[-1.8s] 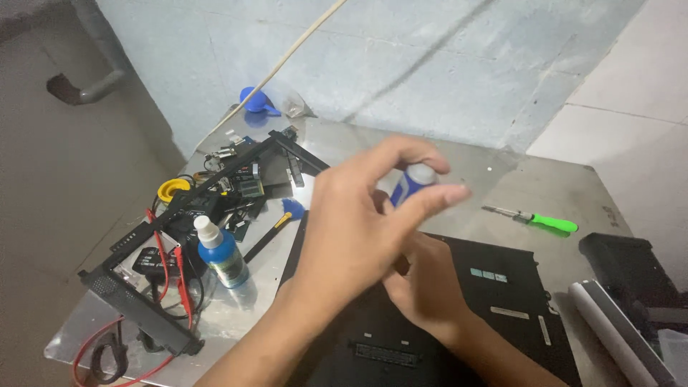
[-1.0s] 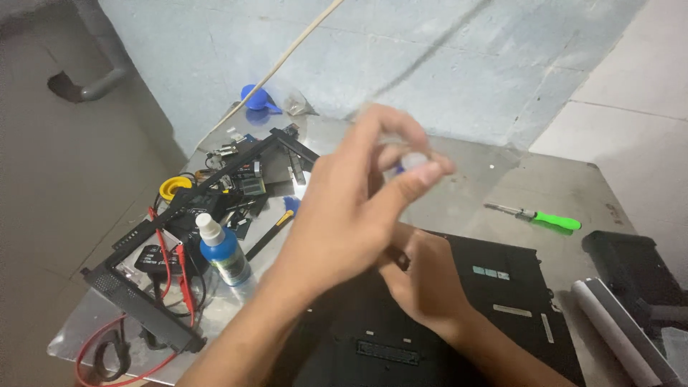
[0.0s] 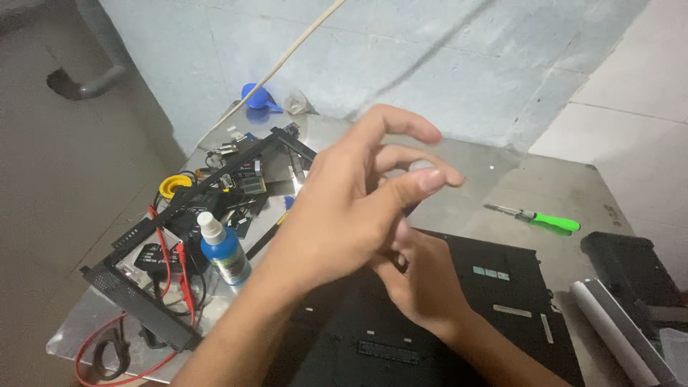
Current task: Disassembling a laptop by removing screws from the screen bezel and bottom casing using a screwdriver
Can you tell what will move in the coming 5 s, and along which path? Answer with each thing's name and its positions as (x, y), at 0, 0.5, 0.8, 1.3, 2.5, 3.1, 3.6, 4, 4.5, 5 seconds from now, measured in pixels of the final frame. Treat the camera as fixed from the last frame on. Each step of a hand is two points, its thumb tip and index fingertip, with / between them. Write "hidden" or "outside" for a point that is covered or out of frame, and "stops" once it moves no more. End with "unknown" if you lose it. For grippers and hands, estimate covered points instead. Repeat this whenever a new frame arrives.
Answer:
blue and grey screwdriver: (403, 204) (398, 188) (386, 197) (394, 191) (392, 184) (390, 188) (390, 194) (396, 205) (399, 188) (391, 194)
left hand: (436, 170)/(438, 154) (450, 167)/(446, 175) (408, 153)/(432, 131) (441, 171)/(441, 162) (442, 175)/(440, 157) (449, 180)/(436, 171) (420, 166)/(435, 151) (421, 168)/(447, 156) (435, 176)/(448, 169) (393, 167)/(440, 148)
right hand: (374, 254)/(387, 260) (375, 254)/(386, 258) (357, 251)/(383, 263) (369, 253)/(382, 260) (366, 252)/(387, 262) (374, 256)/(387, 264) (366, 254)/(385, 266) (365, 251)/(389, 268) (379, 245)/(386, 247) (361, 247)/(383, 258)

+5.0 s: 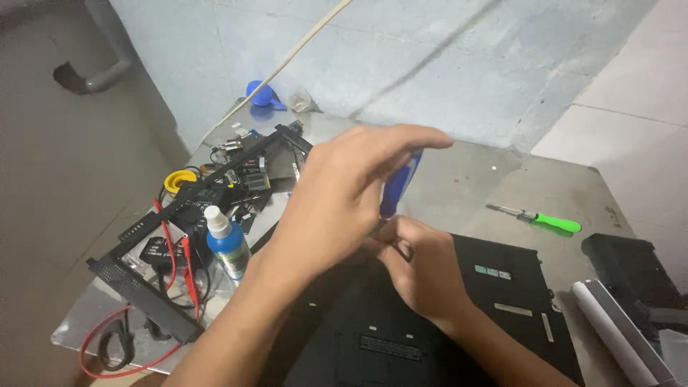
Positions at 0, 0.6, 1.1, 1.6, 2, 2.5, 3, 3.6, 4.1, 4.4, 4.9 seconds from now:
blue and grey screwdriver: (394, 191) (376, 186) (379, 189) (392, 200) (389, 196) (389, 186) (387, 193) (378, 190) (393, 190) (390, 183) (387, 190)
left hand: (399, 163)/(446, 146) (380, 151)/(394, 136) (427, 165)/(396, 155) (419, 160)/(435, 161) (415, 155)/(430, 142) (435, 169)/(421, 163) (400, 157)/(416, 150) (419, 157)/(419, 157) (394, 156)/(423, 138) (425, 173)/(409, 140) (373, 144)/(410, 137)

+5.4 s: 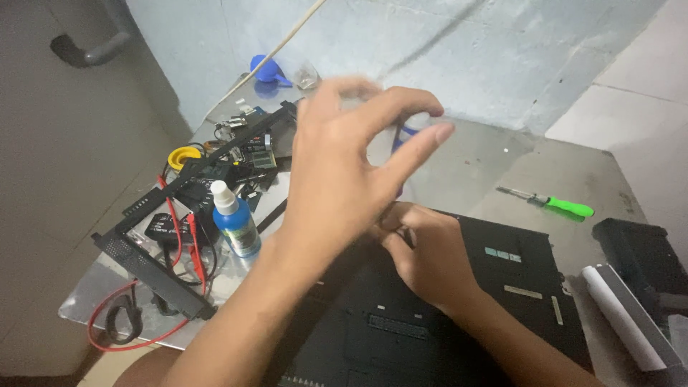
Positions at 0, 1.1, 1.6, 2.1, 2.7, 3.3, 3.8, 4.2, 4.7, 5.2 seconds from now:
blue and grey screwdriver: (402, 167) (415, 161) (401, 171) (407, 179) (414, 177) (400, 176) (412, 159) (410, 172) stops
left hand: (446, 136)/(435, 120) (455, 153)/(455, 124) (396, 135)/(453, 118) (438, 140)/(467, 116) (444, 144)/(456, 122) (436, 136)/(452, 123) (457, 146)/(450, 120) (436, 133)/(445, 101) (470, 155)/(440, 131) (452, 141)/(460, 124)
right hand: (375, 229)/(393, 242) (376, 228)/(396, 243) (371, 232)/(391, 242) (373, 230)/(388, 245) (375, 230)/(398, 246) (371, 233)/(391, 242) (375, 222)/(383, 228) (374, 225)/(385, 231) (380, 227)/(389, 234) (373, 224)/(395, 239)

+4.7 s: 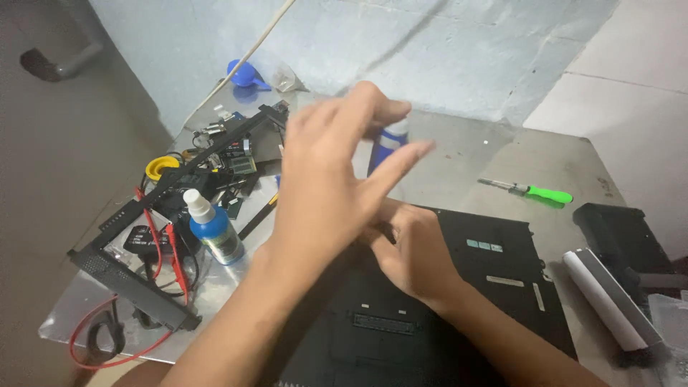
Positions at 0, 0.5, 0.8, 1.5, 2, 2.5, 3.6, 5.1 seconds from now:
blue and grey screwdriver: (380, 163) (381, 166) (372, 165) (375, 155) (381, 171) (383, 180) (377, 157) (375, 173)
left hand: (432, 150)/(401, 127) (409, 138)/(418, 120) (406, 130)/(406, 120) (410, 134)/(414, 118) (394, 134)/(432, 113) (401, 150)/(440, 129) (416, 147)/(419, 122) (405, 130)/(412, 121)

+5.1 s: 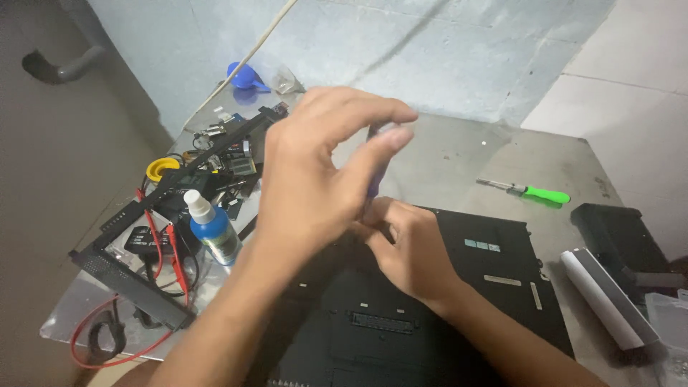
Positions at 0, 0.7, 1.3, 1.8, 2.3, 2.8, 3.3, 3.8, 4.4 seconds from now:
blue and grey screwdriver: (375, 174) (368, 172) (372, 162) (380, 174) (360, 171) (362, 159) (372, 167) (373, 169) (346, 161)
left hand: (404, 132)/(411, 123) (401, 132)/(407, 122) (408, 135)/(410, 123) (418, 158)/(431, 140) (362, 122)/(377, 104) (399, 136)/(366, 116) (371, 136)/(400, 112) (348, 145)/(395, 118) (381, 123)/(368, 119)
right hand: (350, 226)/(370, 234) (349, 227)/(371, 237) (357, 226)/(355, 221) (367, 226)/(378, 236) (349, 229)/(375, 240) (351, 228)/(358, 235) (349, 231)/(375, 242) (352, 231)/(371, 241) (348, 231)/(368, 242)

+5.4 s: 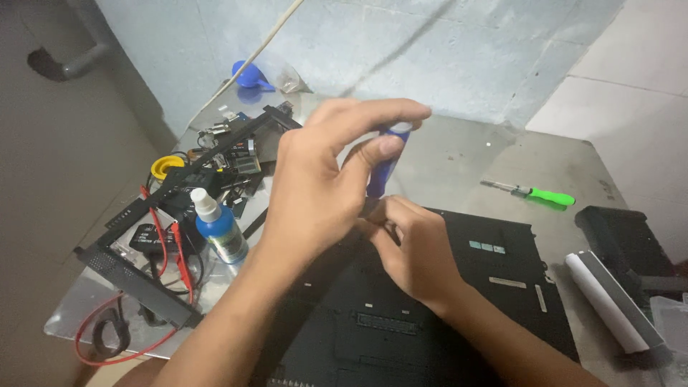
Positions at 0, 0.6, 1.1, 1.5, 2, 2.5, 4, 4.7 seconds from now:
blue and grey screwdriver: (381, 174) (394, 173) (386, 175) (384, 176) (390, 175) (386, 169) (376, 162) (367, 164)
left hand: (390, 137)/(420, 114) (404, 132)/(430, 128) (435, 147)/(418, 155) (396, 138)/(420, 122) (410, 143)/(430, 124) (439, 150)/(427, 130) (419, 136)/(407, 121) (405, 131)/(392, 118)
right hand: (358, 223)/(372, 232) (372, 226)/(377, 229) (371, 229)/(374, 232) (356, 225)/(376, 237) (367, 225)/(367, 230) (371, 228)/(375, 230) (354, 224)/(371, 240) (353, 230)/(375, 242)

